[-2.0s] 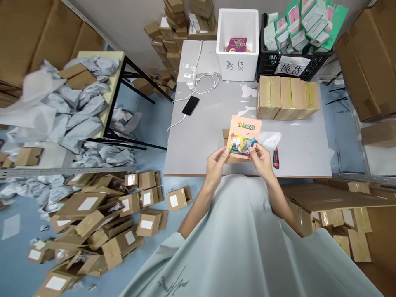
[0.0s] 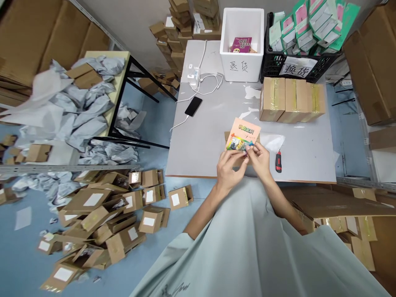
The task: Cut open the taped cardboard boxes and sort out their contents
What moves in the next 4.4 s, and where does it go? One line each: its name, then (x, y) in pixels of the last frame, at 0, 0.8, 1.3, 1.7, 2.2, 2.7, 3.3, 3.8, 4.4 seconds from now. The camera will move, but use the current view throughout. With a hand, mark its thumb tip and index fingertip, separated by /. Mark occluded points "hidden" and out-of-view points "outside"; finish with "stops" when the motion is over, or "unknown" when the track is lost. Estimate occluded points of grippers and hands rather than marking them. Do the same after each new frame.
peach illustrated booklet: (243, 138) (243, 153) (242, 150) (242, 150) (241, 154) (237, 152) (250, 44) stops
open small cardboard box: (228, 139) (228, 139) (228, 139) (228, 139) (228, 139) (228, 139) (228, 139) (246, 140) (243, 143)
white wrapping sheet: (273, 142) (273, 142) (273, 142) (273, 142) (273, 142) (273, 142) (273, 142) (269, 139) (247, 143)
left hand: (245, 158)/(244, 154) (231, 151)/(231, 151) (232, 153)/(227, 142) (234, 150)/(233, 150) (233, 150)/(233, 152) (228, 146)/(229, 143) (218, 113)/(218, 109) (241, 149)/(244, 143) (236, 153)/(235, 145)
right hand: (245, 146)/(244, 145) (251, 151)/(245, 152) (251, 152)/(248, 144) (251, 152)/(250, 154) (251, 149)/(248, 151) (242, 142)/(241, 140) (264, 118)/(265, 121) (262, 142)/(271, 139) (255, 150)/(250, 147)

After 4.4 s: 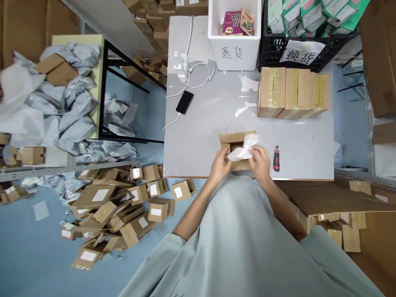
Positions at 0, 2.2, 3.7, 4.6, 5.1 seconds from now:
open small cardboard box: (238, 152) (85, 258) hidden hidden hidden
white wrapping sheet: (243, 149) (79, 256) hidden hidden hidden
small taped cardboard box: (319, 93) (319, 93) (319, 93) (318, 97) (275, 127)
left hand: (231, 158)/(231, 148) (89, 261)/(91, 260) (244, 159)/(245, 157) (278, 136)/(273, 138) (239, 144)/(238, 143)

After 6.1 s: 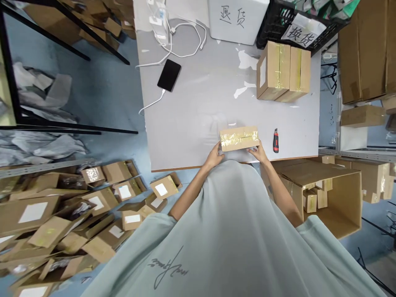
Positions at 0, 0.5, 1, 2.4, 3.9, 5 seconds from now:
small taped cardboard box: (239, 139) (239, 139) (239, 139) (238, 129) (242, 135) (250, 136)
left hand: (225, 155)/(222, 141) (224, 143)/(222, 140) (217, 144)/(219, 148) (223, 141)/(222, 131) (215, 131)/(221, 137) (227, 135)/(229, 140)
right hand: (245, 149)/(253, 137) (252, 141)/(251, 139) (250, 150)/(247, 147) (248, 138)/(246, 131) (254, 136)/(250, 133) (262, 136)/(262, 133)

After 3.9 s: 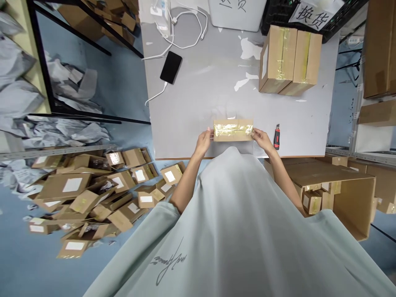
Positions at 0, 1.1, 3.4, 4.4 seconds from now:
small taped cardboard box: (233, 130) (244, 131) (231, 135) (226, 132)
left hand: (209, 124)/(217, 131) (224, 129)/(227, 134) (208, 132)/(209, 135) (215, 130)/(213, 130)
right hand: (251, 131)/(248, 128) (258, 132)/(261, 128) (249, 133)/(246, 134) (237, 132)/(234, 135)

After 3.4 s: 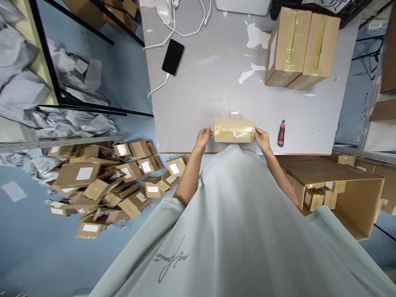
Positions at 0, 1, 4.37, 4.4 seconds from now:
left hand: (210, 127)/(212, 130) (217, 125)/(215, 125) (213, 116)/(214, 120) (213, 116)/(214, 120)
right hand: (253, 130)/(249, 130) (240, 128)/(237, 131) (245, 118)/(246, 119) (245, 118)/(246, 119)

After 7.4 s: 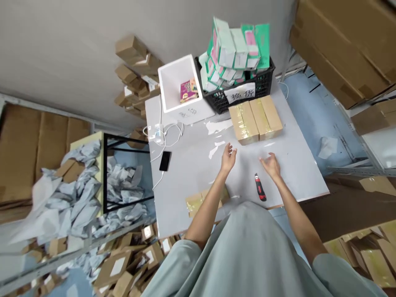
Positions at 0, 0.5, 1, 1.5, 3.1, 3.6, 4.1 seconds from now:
small taped cardboard box: (204, 202) (209, 201) (203, 203) (200, 204) (209, 200) stops
red and black utility knife: (260, 187) (255, 184) (208, 205) (196, 207) (229, 196) (235, 195) (250, 191)
left hand: (235, 149)/(230, 144) (204, 205)/(196, 193) (200, 215)/(196, 194) (202, 214)/(198, 193) (197, 197)/(196, 191) stops
right hand: (260, 159)/(268, 154) (255, 189)/(257, 184) (207, 205)/(216, 203) (194, 209)/(205, 201) (216, 198)/(222, 197) (230, 197)/(232, 197) (238, 192)/(243, 190)

